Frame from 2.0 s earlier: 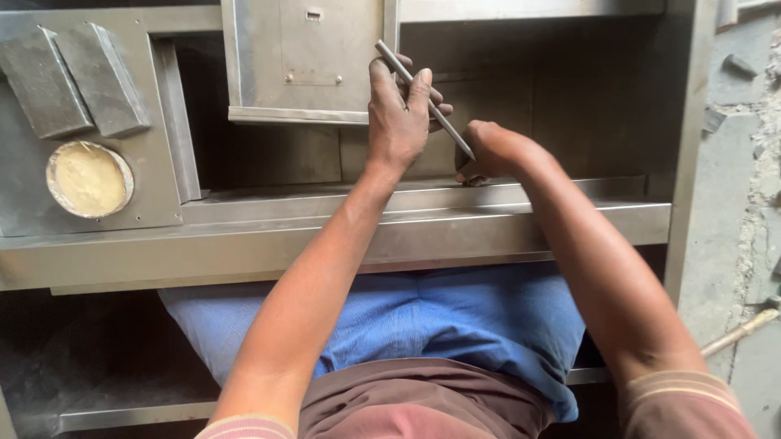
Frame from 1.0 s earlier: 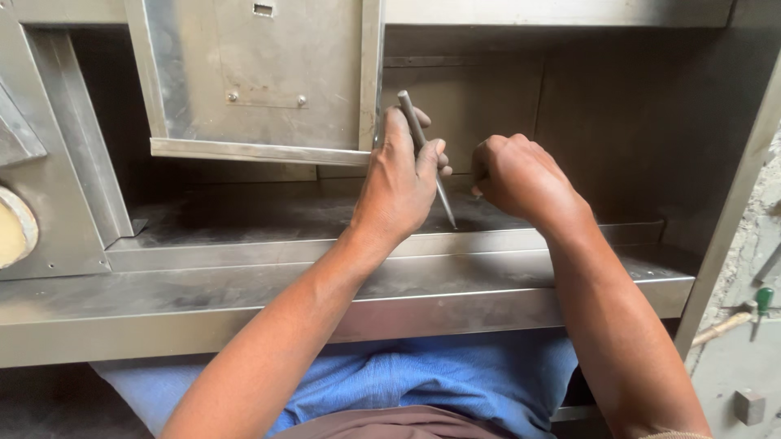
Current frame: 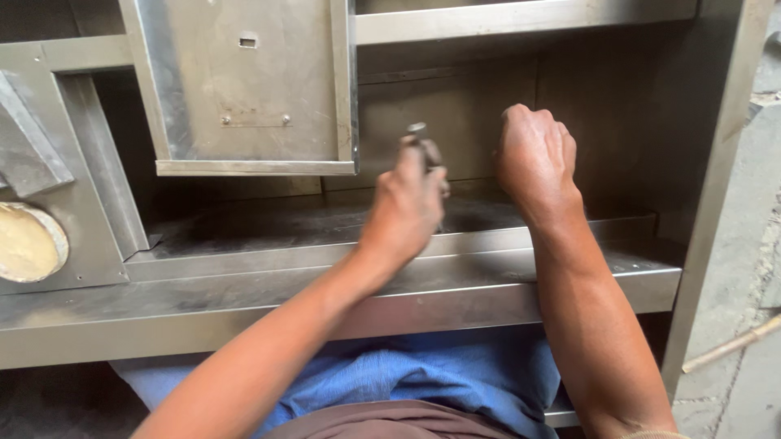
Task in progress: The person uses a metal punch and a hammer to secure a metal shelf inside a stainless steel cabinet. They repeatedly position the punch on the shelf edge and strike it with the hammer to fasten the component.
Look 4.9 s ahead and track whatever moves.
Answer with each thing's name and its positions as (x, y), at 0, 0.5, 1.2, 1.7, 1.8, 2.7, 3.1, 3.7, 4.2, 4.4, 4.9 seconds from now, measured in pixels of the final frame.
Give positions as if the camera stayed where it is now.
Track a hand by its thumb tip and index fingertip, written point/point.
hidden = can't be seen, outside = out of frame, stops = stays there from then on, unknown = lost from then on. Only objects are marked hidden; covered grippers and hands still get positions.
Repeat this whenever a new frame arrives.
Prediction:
pointed steel punch: (428, 178) (434, 168) (484, 154) (462, 153) (439, 154) (472, 150) (417, 162) (426, 74) (357, 71) (358, 70) (360, 80)
left hand: (433, 169)/(431, 157) (436, 152)/(437, 142) (483, 138)/(480, 126) (469, 145)/(463, 129) (433, 105)/(454, 125) (470, 132)/(471, 130) (431, 142)/(420, 136) (434, 73)/(431, 56) (370, 54)/(365, 35) (368, 52)/(362, 33) (375, 58)/(360, 59)
right hand: (509, 137)/(511, 134) (512, 133)/(513, 133) (516, 122)/(519, 130) (532, 121)/(530, 120) (535, 129)/(530, 126) (531, 111)/(532, 110) (521, 127)/(515, 122) (451, 199)/(451, 193) (443, 219)/(445, 212) stops

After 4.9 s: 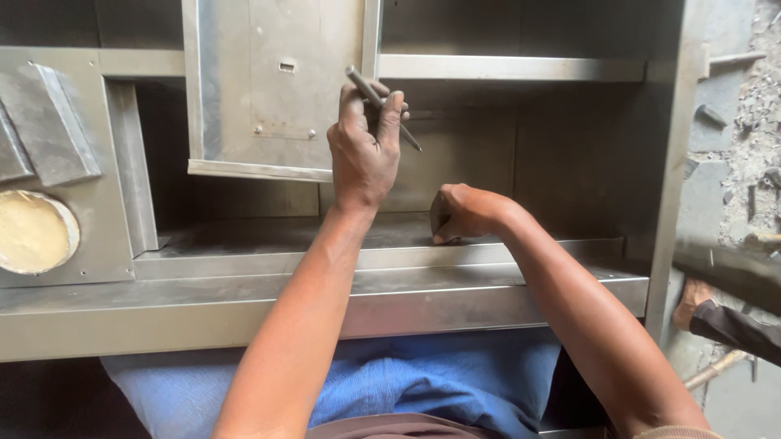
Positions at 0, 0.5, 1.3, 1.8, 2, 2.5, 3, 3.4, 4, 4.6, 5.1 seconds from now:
pointed steel punch: (384, 110) (399, 132) (392, 169) (390, 175) (391, 178) (394, 185) (404, 191) (406, 197) (429, 194) (402, 202) (402, 202)
left hand: (398, 93)/(385, 94) (407, 118)/(391, 118) (397, 154)/(381, 156) (397, 162)/(383, 164) (398, 165)/(385, 165) (399, 167)/(387, 160) (406, 173)/(391, 151) (413, 177)/(398, 158) (434, 178)/(431, 168) (404, 185)/(396, 182) (409, 179)/(405, 184)
right hand: (440, 241)/(440, 238) (439, 234)/(437, 230) (440, 233)/(444, 234) (435, 242)/(436, 239) (434, 244)/(436, 242) (441, 212)/(445, 208) (511, 155)/(497, 166) (496, 157)/(496, 164) (489, 159)/(490, 165) (496, 158)/(497, 166) (505, 166)/(501, 169)

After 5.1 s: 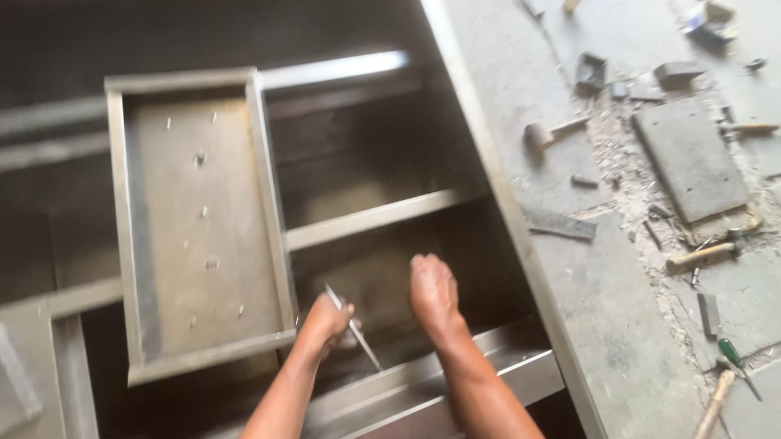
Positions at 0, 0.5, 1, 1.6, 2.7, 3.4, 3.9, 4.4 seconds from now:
pointed steel punch: (353, 327) (359, 314) (347, 330) (341, 292) (240, 410) (256, 389) (332, 305) (317, 311)
bunch of small metal rivets: hidden hidden hidden hidden hidden hidden (364, 257) (345, 239)
left hand: (352, 304)/(351, 308) (360, 285)/(361, 287) (346, 318)/(340, 309) (342, 278)/(333, 273) (238, 400)/(239, 392) (261, 391)/(254, 376) (333, 326)/(344, 309) (328, 323)/(330, 305)
right hand: (422, 270)/(420, 273) (421, 266)/(421, 269) (421, 262)/(423, 264) (388, 315)/(384, 315) (378, 362)/(376, 352) (360, 298)/(360, 302) (371, 259)/(369, 254) (344, 239)/(346, 233)

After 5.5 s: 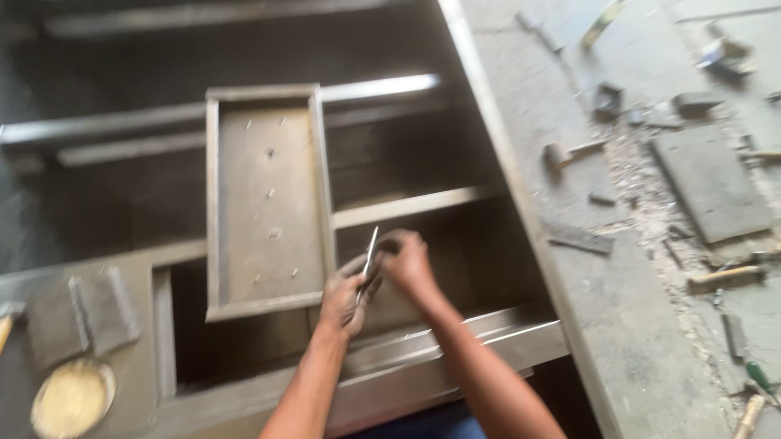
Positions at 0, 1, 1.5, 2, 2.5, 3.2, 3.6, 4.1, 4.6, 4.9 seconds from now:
pointed steel punch: (367, 263) (409, 235) (404, 241) (404, 248) (411, 245) (414, 251) (414, 246) (404, 251) (415, 245) (406, 252)
left hand: (364, 274)/(369, 258) (366, 271)/(371, 269) (361, 264)/(366, 277) (372, 291)/(369, 284) (349, 313)/(337, 310) (350, 314)/(338, 312) (350, 316)/(339, 315) (352, 314)/(339, 315) (355, 322)/(345, 326) (357, 322)/(345, 321)
right hand: (379, 252)/(382, 240) (414, 220)/(401, 228) (400, 236)/(395, 250) (398, 236)/(393, 251) (403, 235)/(403, 240) (398, 227)/(397, 249) (401, 230)/(410, 249) (398, 227)/(394, 251) (402, 227)/(410, 241) (398, 231)/(398, 255)

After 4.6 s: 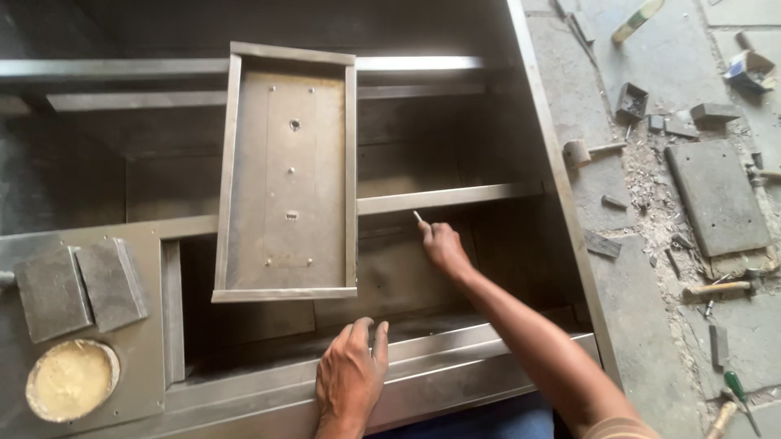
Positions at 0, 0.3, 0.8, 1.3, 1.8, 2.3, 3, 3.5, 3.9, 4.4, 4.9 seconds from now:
pointed steel punch: (434, 240) (425, 247) (419, 252) (409, 259) (432, 247) (434, 267) (412, 260) (448, 250) (424, 246) (422, 263) (415, 250)
left hand: (383, 328)/(369, 330) (385, 329)/(369, 325) (388, 329)/(370, 322) (389, 327)/(372, 326) (391, 330)/(371, 330) (387, 336)/(369, 329) (397, 336)/(378, 326) (393, 327)/(374, 325) (392, 329)/(374, 328) (380, 331)/(371, 325) (355, 328)/(348, 306)
right hand: (423, 220)/(428, 235) (418, 224)/(416, 249) (417, 226)/(412, 252) (414, 224)/(403, 247) (421, 224)/(426, 250) (426, 226)/(421, 253) (423, 226)/(413, 251) (424, 217)/(432, 244) (418, 217)/(419, 246) (416, 220)/(417, 241) (410, 217)/(410, 244)

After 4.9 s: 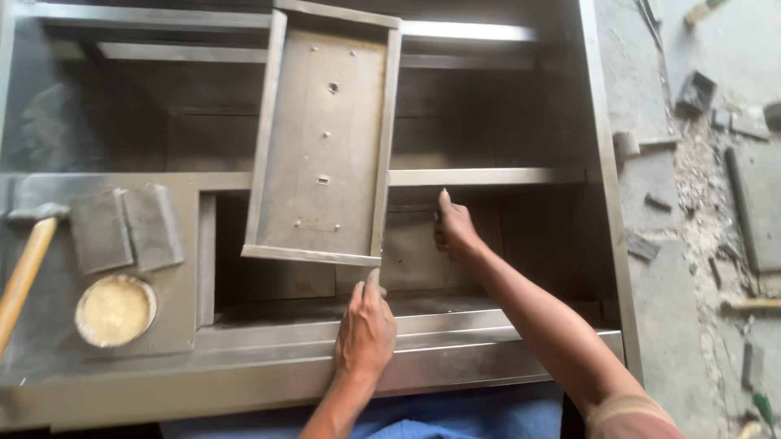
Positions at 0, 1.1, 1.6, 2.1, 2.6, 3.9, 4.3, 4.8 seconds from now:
pointed steel punch: (447, 224) (523, 210) (519, 211) (524, 215) (524, 210) (515, 213) stops
left hand: (378, 293)/(374, 271) (429, 203)/(421, 208) (429, 197)/(421, 199) (422, 200)/(418, 197) (432, 199)/(422, 200) (415, 200)/(429, 201) (430, 207)/(434, 202) (431, 205)/(429, 205)
right hand: (445, 191)/(442, 218) (501, 184)/(508, 205) (496, 189)/(503, 204) (502, 191)/(507, 207) (500, 185)/(508, 205) (491, 189)/(501, 209) stops

